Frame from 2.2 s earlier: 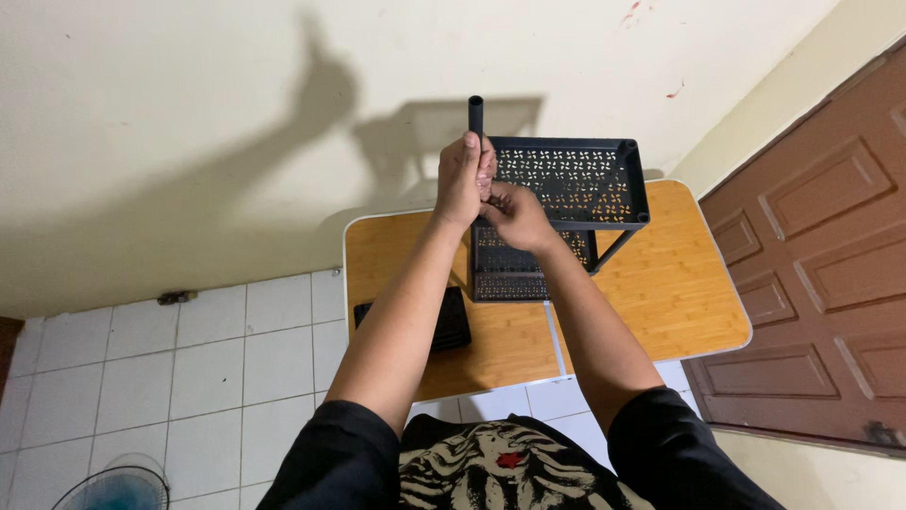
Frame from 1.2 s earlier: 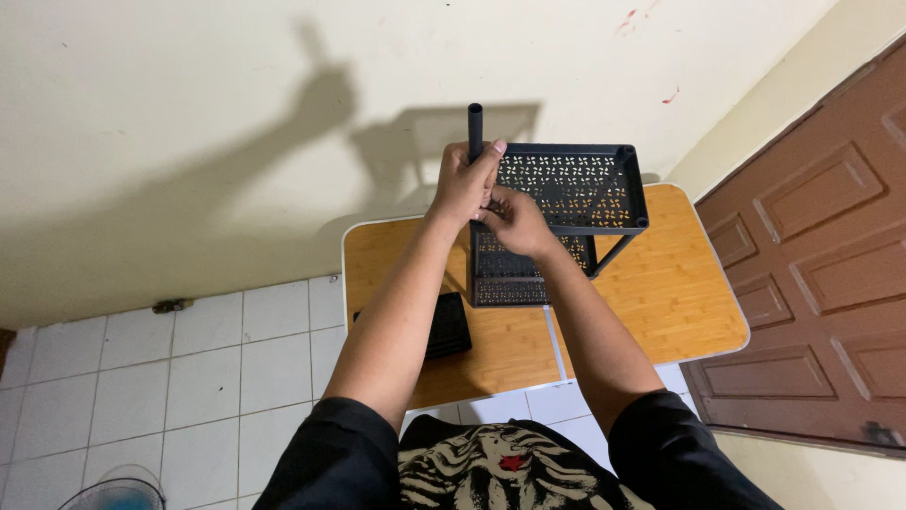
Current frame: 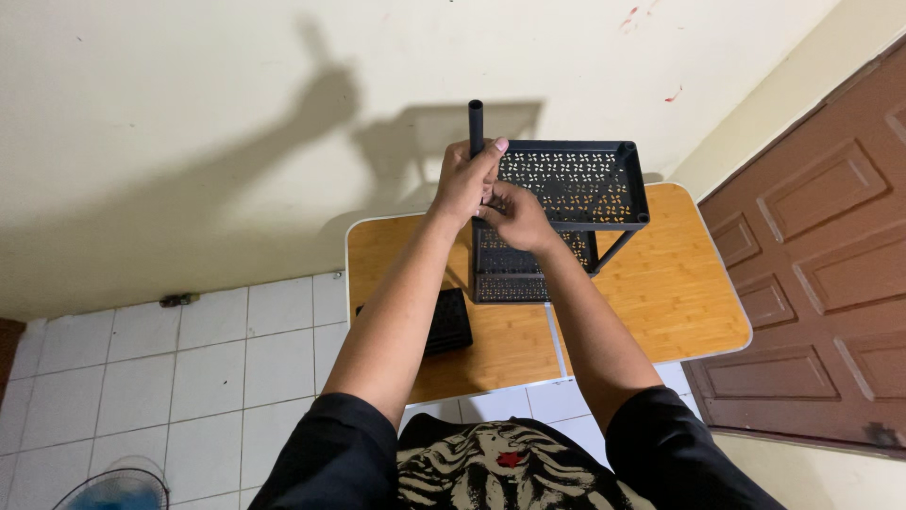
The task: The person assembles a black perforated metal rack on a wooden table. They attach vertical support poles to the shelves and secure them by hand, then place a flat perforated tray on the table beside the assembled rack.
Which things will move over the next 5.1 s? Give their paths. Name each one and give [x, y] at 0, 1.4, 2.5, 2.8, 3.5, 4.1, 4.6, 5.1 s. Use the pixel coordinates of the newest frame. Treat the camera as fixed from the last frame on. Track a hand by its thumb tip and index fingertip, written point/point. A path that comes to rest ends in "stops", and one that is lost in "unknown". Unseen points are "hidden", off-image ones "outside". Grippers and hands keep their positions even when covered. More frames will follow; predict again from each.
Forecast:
left hand: [502, 142]/[487, 169] [474, 141]/[492, 166] [499, 138]/[488, 170] [462, 136]/[480, 141] [467, 139]/[486, 164] [462, 132]/[480, 171] [470, 138]/[489, 152] [472, 143]/[482, 163]

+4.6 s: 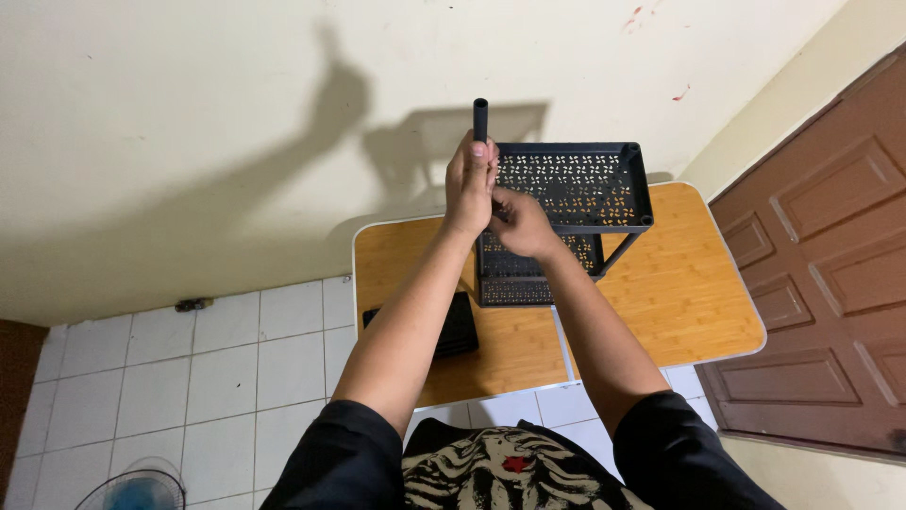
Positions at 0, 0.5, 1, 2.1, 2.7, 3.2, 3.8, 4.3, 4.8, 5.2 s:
black perforated tiered rack: [561, 217] [563, 217] [563, 217] [559, 216] [561, 214] [566, 209] [556, 211] [542, 214] [532, 212] [527, 212]
black support pole: [481, 152] [485, 149] [486, 155] [482, 154] [494, 155] [521, 177] [553, 205] [579, 200] [591, 186] [598, 176]
left hand: [474, 147]/[494, 160] [477, 152]/[487, 171] [500, 151]/[487, 189] [494, 150]/[480, 181] [474, 195]/[477, 191] [485, 213]/[486, 195] [496, 235]/[503, 219] [487, 241]/[513, 224] stops
right hand: [489, 218]/[481, 203] [492, 218]/[480, 203] [486, 221]/[481, 208] [469, 227]/[478, 204] [473, 229]/[482, 215] [493, 242]/[502, 224] [525, 257]/[531, 244] [549, 254]/[552, 238] [561, 244]/[568, 230] [568, 232]/[567, 216]

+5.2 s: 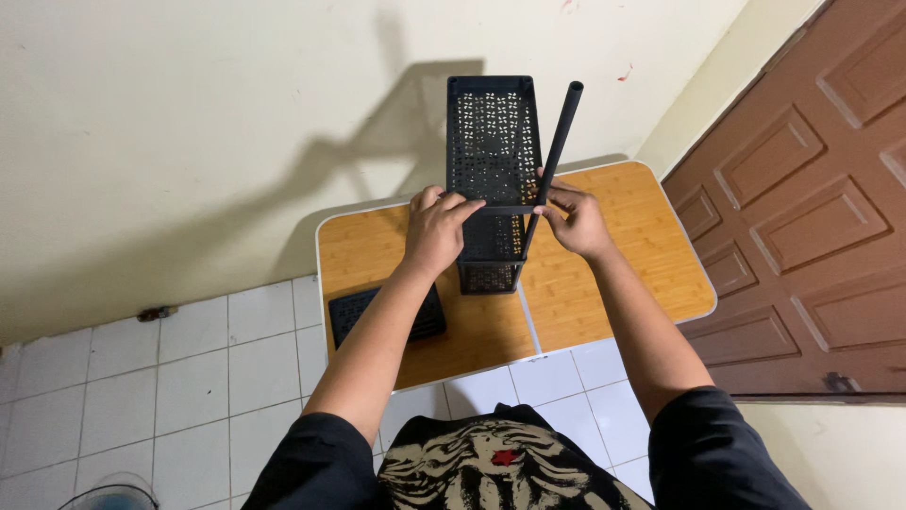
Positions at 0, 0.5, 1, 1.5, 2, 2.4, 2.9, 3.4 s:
left hand: [454, 219]/[480, 203] [459, 223]/[482, 202] [484, 226]/[483, 185] [458, 214]/[436, 181] [410, 225]/[390, 203] [352, 250]/[331, 231] [335, 260]/[322, 244] [341, 257]/[336, 243]
right hand: [537, 210]/[534, 194] [536, 201]/[536, 180] [533, 206]/[550, 174] [530, 221]/[542, 206] [481, 231]/[485, 219] [430, 239]/[434, 227] [427, 243]/[433, 232] [430, 239]/[440, 223]

